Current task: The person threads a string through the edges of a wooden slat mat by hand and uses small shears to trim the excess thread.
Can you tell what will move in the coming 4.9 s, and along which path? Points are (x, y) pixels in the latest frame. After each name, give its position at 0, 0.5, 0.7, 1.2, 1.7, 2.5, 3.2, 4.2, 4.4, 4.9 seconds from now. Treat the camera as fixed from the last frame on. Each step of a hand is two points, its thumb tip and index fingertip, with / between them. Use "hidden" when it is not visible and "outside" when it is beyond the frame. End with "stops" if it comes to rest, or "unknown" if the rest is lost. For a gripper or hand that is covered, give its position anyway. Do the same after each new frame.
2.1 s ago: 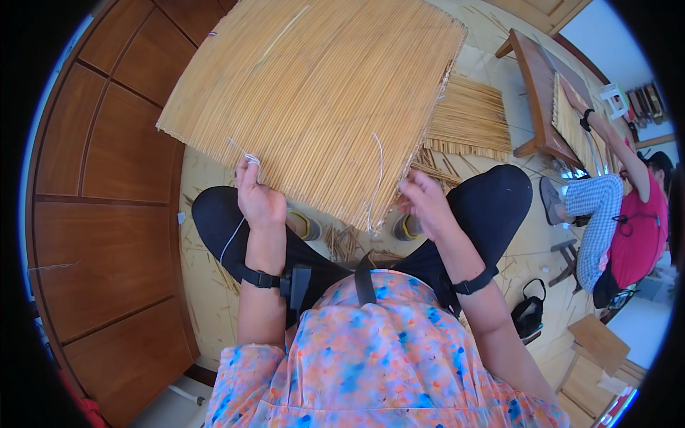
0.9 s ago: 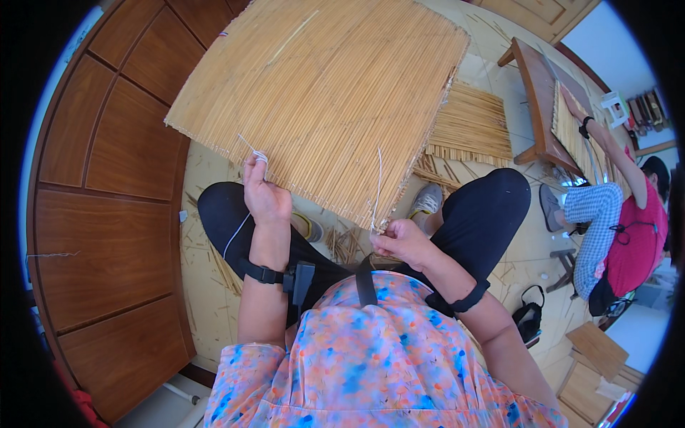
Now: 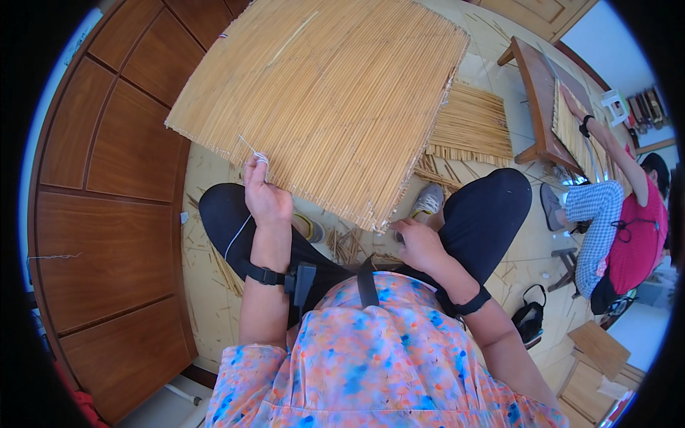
square wooden slat mat: (325, 94) (326, 90) (324, 92) (325, 93) (324, 91) (311, 73) (315, 69) (330, 73) stops
long white string with needle: (261, 158) (262, 159) (263, 159) (263, 159) (265, 159) (275, 161) (280, 161) (250, 171) stops
left hand: (261, 161)/(260, 153) (262, 162)/(260, 154) (264, 163)/(262, 153) (263, 162)/(261, 153) (265, 161)/(262, 151) (278, 162)/(277, 156) (283, 162)/(281, 158) (250, 170)/(250, 160) stops
right hand: (407, 246)/(401, 232) (369, 225)/(368, 230) (370, 219)/(371, 229) (361, 230)/(373, 220) (367, 228)/(379, 228) (388, 203)/(389, 196) (389, 204)/(410, 180) (395, 161)/(396, 155) stops

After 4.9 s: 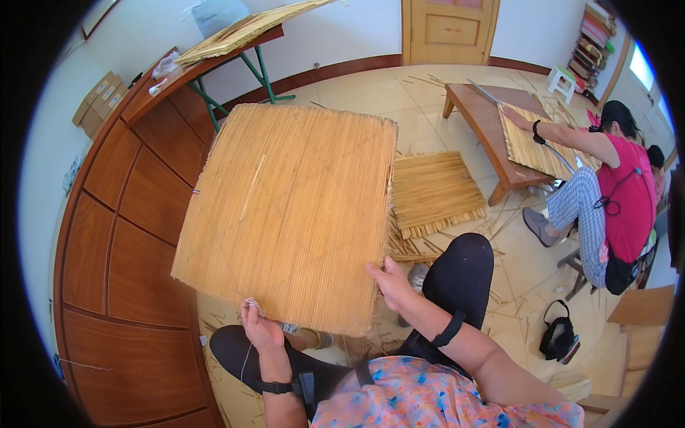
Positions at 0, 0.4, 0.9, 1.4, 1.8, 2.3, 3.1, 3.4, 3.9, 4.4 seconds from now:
square wooden slat mat: (291, 211) (300, 222) (298, 231) (296, 224) (299, 226) (299, 226) (297, 227) stops
long white string with needle: (252, 303) (244, 301) (219, 308) (238, 345) (227, 342) (211, 332) (211, 333) (202, 341) (168, 404) (189, 326)
left hand: (253, 303)/(250, 297) (245, 302)/(243, 290) (220, 312)/(218, 303) (237, 347)/(238, 346) (228, 344)/(228, 340) (211, 335)/(209, 328) (210, 336)/(209, 329) (200, 342)/(197, 336) (167, 406)/(157, 395) (190, 331)/(187, 319)
right hand: (368, 265)/(367, 257) (364, 271)/(360, 262) (349, 302)/(340, 303) (348, 301)/(347, 295) (363, 271)/(363, 275) (354, 290)/(355, 293) (350, 288)/(350, 293) stops

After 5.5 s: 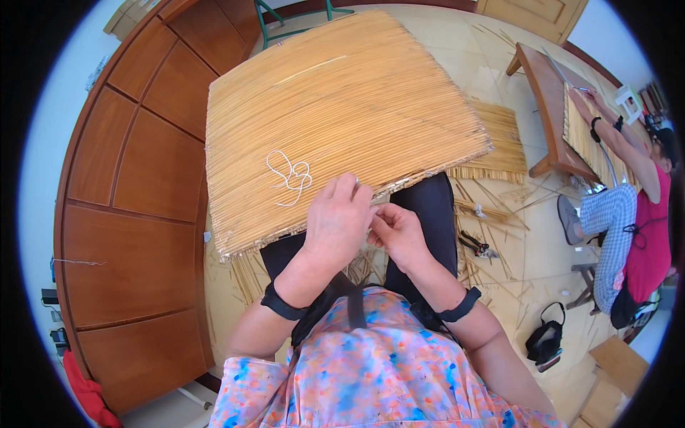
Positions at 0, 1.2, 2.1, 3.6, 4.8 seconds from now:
square wooden slat mat: (334, 125) (341, 124) (328, 127) (318, 133) (323, 131)
left hand: (368, 208)/(365, 198) (336, 215)/(339, 207) (360, 207)/(358, 199) (329, 221)/(343, 216) (356, 220)/(366, 220)
right hand: (369, 216)/(364, 217) (371, 212)/(368, 210) (372, 214)/(369, 218) (382, 216)/(380, 227) (373, 213)/(371, 216)

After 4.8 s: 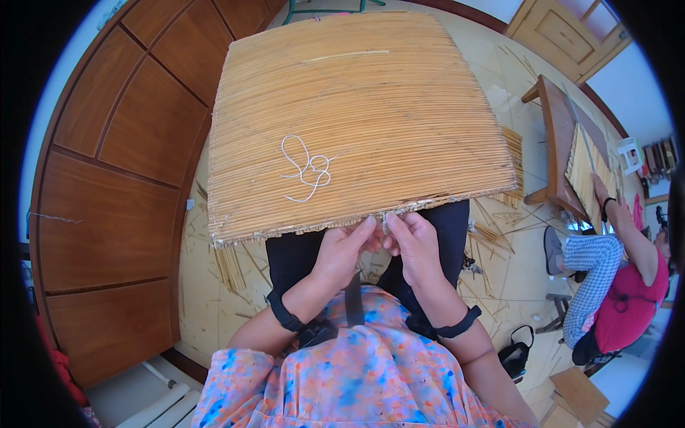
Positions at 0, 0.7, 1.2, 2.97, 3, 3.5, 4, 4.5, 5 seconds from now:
left hand: (369, 221)/(378, 222) (368, 225)/(375, 221) (368, 221)/(374, 219) (396, 210)/(399, 206) (396, 210)/(398, 206) (386, 224)/(390, 218) (383, 224)/(389, 217) (376, 220)/(387, 214) (329, 252)/(338, 244)
right hand: (388, 217)/(384, 219) (388, 223)/(385, 231) (386, 223)/(381, 228) (399, 222)/(391, 222) (399, 222)/(390, 222) (387, 245)/(381, 236) (421, 223)/(410, 235) (423, 221)/(415, 236) (382, 230)/(374, 233)

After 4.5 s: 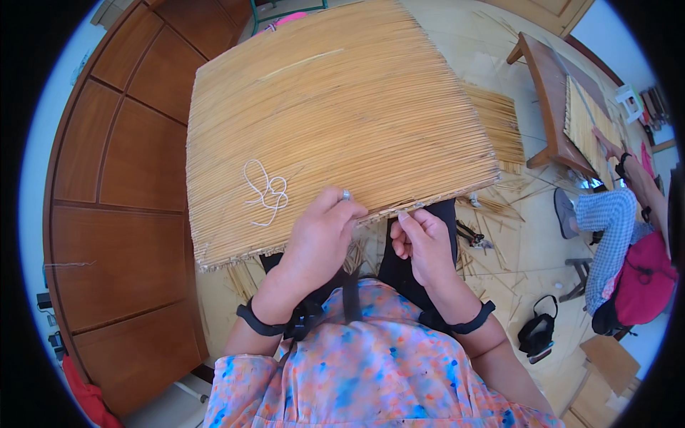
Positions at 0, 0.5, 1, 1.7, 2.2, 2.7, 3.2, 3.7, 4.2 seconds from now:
left hand: (349, 221)/(357, 214) (308, 261)/(314, 252) (320, 273)/(325, 265) (254, 274)/(257, 274) (293, 313)/(294, 315) (280, 282)/(278, 283) (280, 288)/(278, 284) (293, 314)/(291, 315) (297, 311)/(295, 313)
right hand: (402, 213)/(397, 230) (359, 229)/(354, 233) (357, 234)/(355, 241) (391, 237)/(385, 225) (391, 227)/(387, 228) (404, 264)/(399, 267) (479, 240)/(475, 240) (494, 211)/(489, 210) (485, 223)/(481, 223)

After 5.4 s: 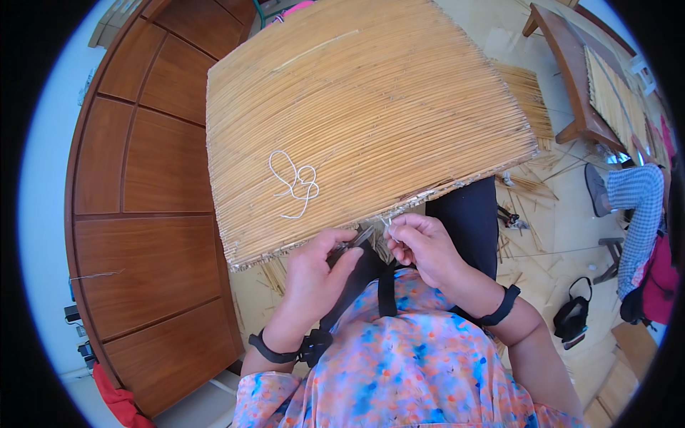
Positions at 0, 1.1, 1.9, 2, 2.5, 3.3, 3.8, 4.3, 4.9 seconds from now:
square wooden slat mat: (353, 118) (372, 118) stops
small thread snips: (355, 241) (370, 227) (371, 229) (371, 228) (378, 229) (381, 223) (383, 222) (385, 221) (373, 226)
left hand: (356, 253)/(351, 237) (360, 241)/(359, 229) (361, 240)/(361, 228) (360, 239)/(359, 227) (370, 242)/(365, 229) (374, 236)/(370, 229) unknown

